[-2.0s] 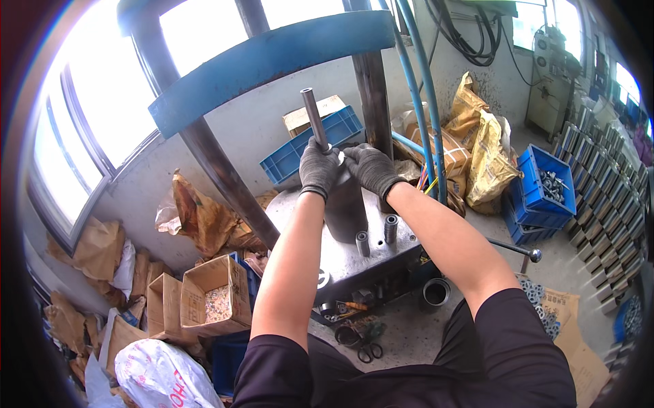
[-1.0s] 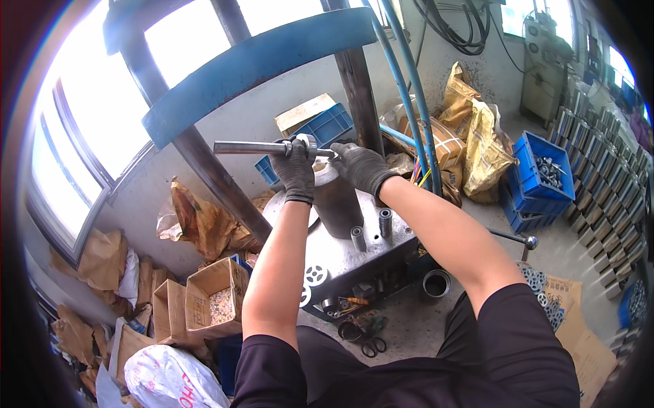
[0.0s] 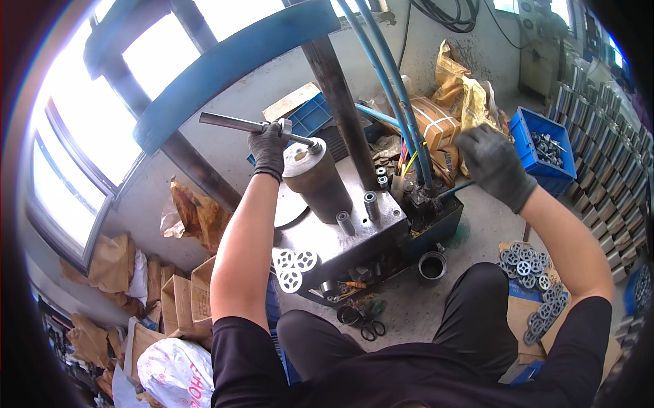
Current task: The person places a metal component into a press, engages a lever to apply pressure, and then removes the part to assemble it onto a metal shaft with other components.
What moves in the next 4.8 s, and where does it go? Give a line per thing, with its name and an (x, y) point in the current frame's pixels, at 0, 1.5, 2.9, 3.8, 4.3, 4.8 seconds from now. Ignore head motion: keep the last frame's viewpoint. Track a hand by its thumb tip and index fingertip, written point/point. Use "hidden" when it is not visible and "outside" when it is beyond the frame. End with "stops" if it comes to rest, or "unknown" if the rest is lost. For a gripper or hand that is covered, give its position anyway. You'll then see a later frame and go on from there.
steel shaft assembly with gear and bearings: (283, 132) (302, 120) stops
long steel pressing sleeve: (231, 122) (278, 69) (275, 68) (279, 68) stops
blue press lever with ball knob: (460, 188) (463, 190) (471, 217) (472, 218) (464, 175) (471, 209)
left hand: (276, 121)/(272, 125) (307, 104)/(295, 101) stops
right hand: (467, 154)/(462, 144) (467, 164)/(467, 140) (496, 254)/(493, 245) (497, 254)/(492, 244) (463, 121)/(460, 103) (499, 226)/(491, 216)

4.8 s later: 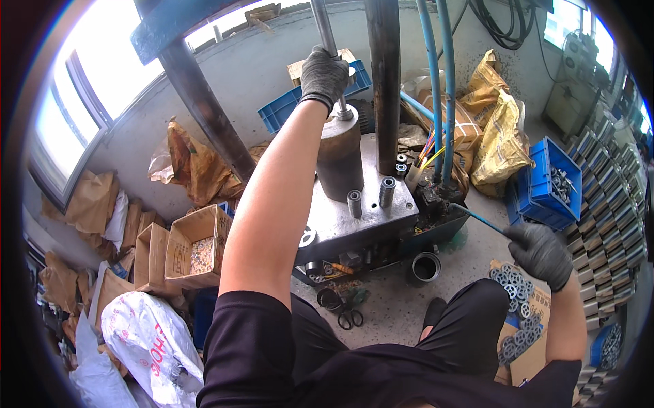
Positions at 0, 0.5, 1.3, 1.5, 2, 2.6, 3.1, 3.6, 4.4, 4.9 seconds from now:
steel shaft assembly with gear and bearings: (337, 86) (337, 86) (335, 87) (338, 86) (340, 87) (370, 238) (361, 240) (374, 284) (441, 291) (561, 401)
long steel pressing sleeve: (324, 26) (324, 21) (321, 22) (324, 22) (324, 24) (318, 189) (331, 210) stops
blue press lever with ball knob: (484, 221) (482, 233) (481, 232) (482, 229) (491, 174) (489, 184) (477, 219) (492, 222) stops
left hand: (342, 62)/(333, 60) (342, 65)/(335, 60) (339, 64)/(333, 62) (341, 64)/(334, 61) (345, 63)/(337, 61) (365, 221)/(364, 206) (348, 223)/(361, 223) (364, 250)/(379, 263) (383, 272)/(387, 263) (391, 285)/(396, 278)
right hand: (515, 248)/(509, 236) (503, 278)/(500, 270) (506, 277)/(502, 268) (510, 266)/(506, 257) (503, 112)/(503, 109) (509, 131)/(509, 128) (503, 234)/(503, 227) (404, 281)/(397, 280) (465, 281)/(442, 287) (573, 395)/(570, 388)

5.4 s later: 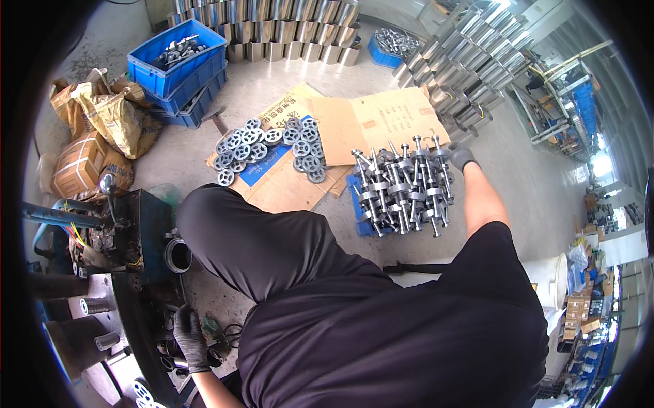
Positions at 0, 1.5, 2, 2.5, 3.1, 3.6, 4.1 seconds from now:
thin steel shaft: hidden hidden (307, 395) (303, 386) (302, 400) outside (138, 368)
left hand: (193, 315)/(188, 306) outside (319, 394)/(320, 392) (302, 373)/(299, 374) (306, 393)/(306, 397) outside (136, 369)/(136, 358)
right hand: (445, 152)/(448, 147) (204, 135)/(198, 131) (167, 232)/(163, 232) (171, 199)/(170, 198) (166, 224)/(163, 221) (136, 294)/(128, 299) (97, 294)/(83, 293)

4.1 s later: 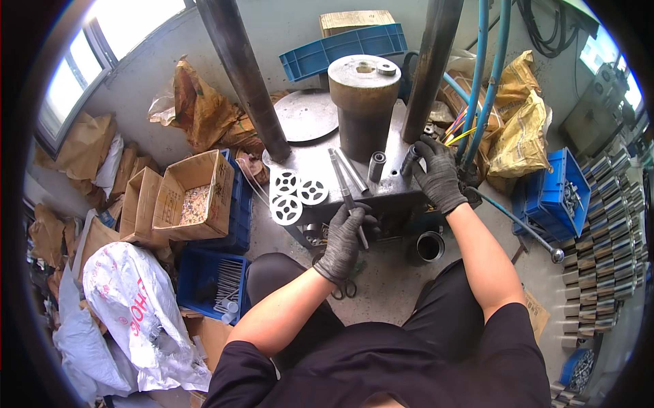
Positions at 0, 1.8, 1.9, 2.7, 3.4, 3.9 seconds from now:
thin steel shaft: (348, 201) (300, 192) (296, 195) (305, 199) (397, 229) (387, 234)
silver gear disc with holes: (286, 209) (300, 210) (299, 211) (288, 212) (390, 247) (395, 256)
left hand: (359, 207)/(365, 206) (278, 210)/(293, 207) (278, 209)/(293, 206) (279, 206)/(292, 198) (393, 257)/(388, 229) (398, 245)/(402, 237)
right hand: (418, 164)/(419, 145) (275, 183)/(281, 178) (269, 189)/(275, 181) (285, 200)/(286, 197) (383, 234)/(381, 213) (399, 244)/(402, 220)

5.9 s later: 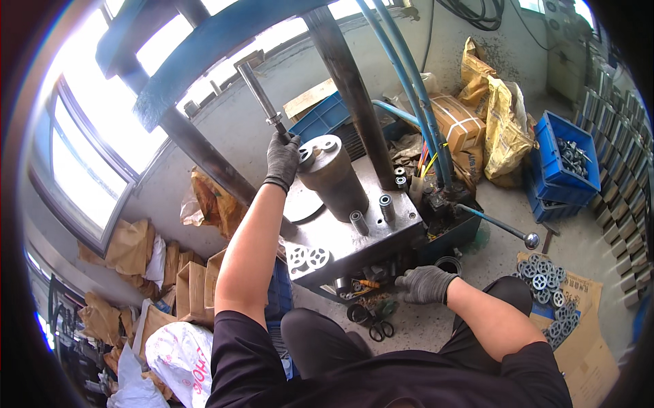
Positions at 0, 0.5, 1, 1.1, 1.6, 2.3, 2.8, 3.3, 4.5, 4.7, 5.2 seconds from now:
long steel pressing sleeve: (256, 90) (269, 86) (285, 90) (288, 89) (292, 86) (294, 83) (297, 83) (297, 85) (298, 91) stops
blue press lever with ball knob: (493, 220) (493, 220) (493, 220) (477, 215) (489, 228) (488, 231) (488, 230) (488, 230) (487, 211) (483, 180) (492, 231)
thin steel shaft: (285, 138) (298, 129) (305, 133) (305, 132) (305, 129) (307, 128) (310, 125) (310, 126) (309, 130) (311, 129) (315, 134)
silver gear disc with holes: (304, 157) (317, 142) (320, 142) stops
small steel bearing ring: (275, 119) (290, 115) (300, 120) (300, 121) (301, 119) (302, 117) (305, 115) (305, 115) (305, 121) stops
left hand: (298, 138)/(293, 138) (313, 135)/(307, 133) (320, 136)/(316, 133) (320, 136)/(315, 134) (314, 123)/(293, 113) (314, 122)/(296, 115) (318, 123)/(315, 121) (316, 123)/(314, 123) (319, 125)/(306, 122) (320, 120)/(306, 120) (302, 118)/(307, 115)
right hand: (400, 299)/(401, 283) (401, 304)/(402, 290) (442, 284)/(435, 255) (464, 265)/(460, 236) (501, 285)/(505, 274) (496, 281)/(505, 277) (498, 278)/(507, 274) (499, 277)/(508, 271) (499, 211)/(496, 201) (484, 116)/(476, 109) (506, 281)/(502, 274)

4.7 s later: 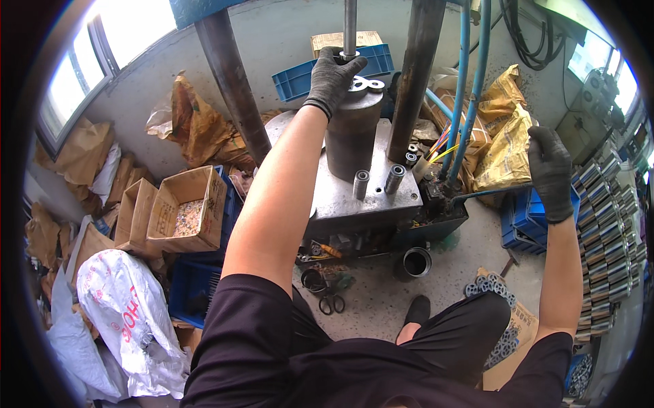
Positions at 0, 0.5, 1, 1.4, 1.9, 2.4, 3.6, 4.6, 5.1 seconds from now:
blue press lever with ball knob: (493, 191) (481, 240) (481, 236) (480, 241) (483, 240) (484, 238) (496, 179) (499, 178) (482, 222)
thin steel shaft: (348, 66) (351, 74) (347, 76) stops
small steel bearing ring: (349, 55) (353, 56) (348, 59) (347, 62) (347, 66) stops
left hand: (365, 62)/(346, 56) (346, 51)/(351, 51) (345, 57)/(350, 55) (343, 60)/(351, 56) (338, 63)/(348, 58) (339, 63)/(348, 57) (339, 59)/(345, 56) (362, 179)/(357, 173) (362, 184)/(364, 178)
right hand: (536, 141)/(533, 131) (496, 292)/(492, 284) (498, 284)/(495, 271) (493, 294)/(491, 285) (498, 288)/(494, 277) (498, 287)/(494, 274) (521, 114)/(521, 108) (511, 115)/(520, 123) (510, 252)/(513, 243)

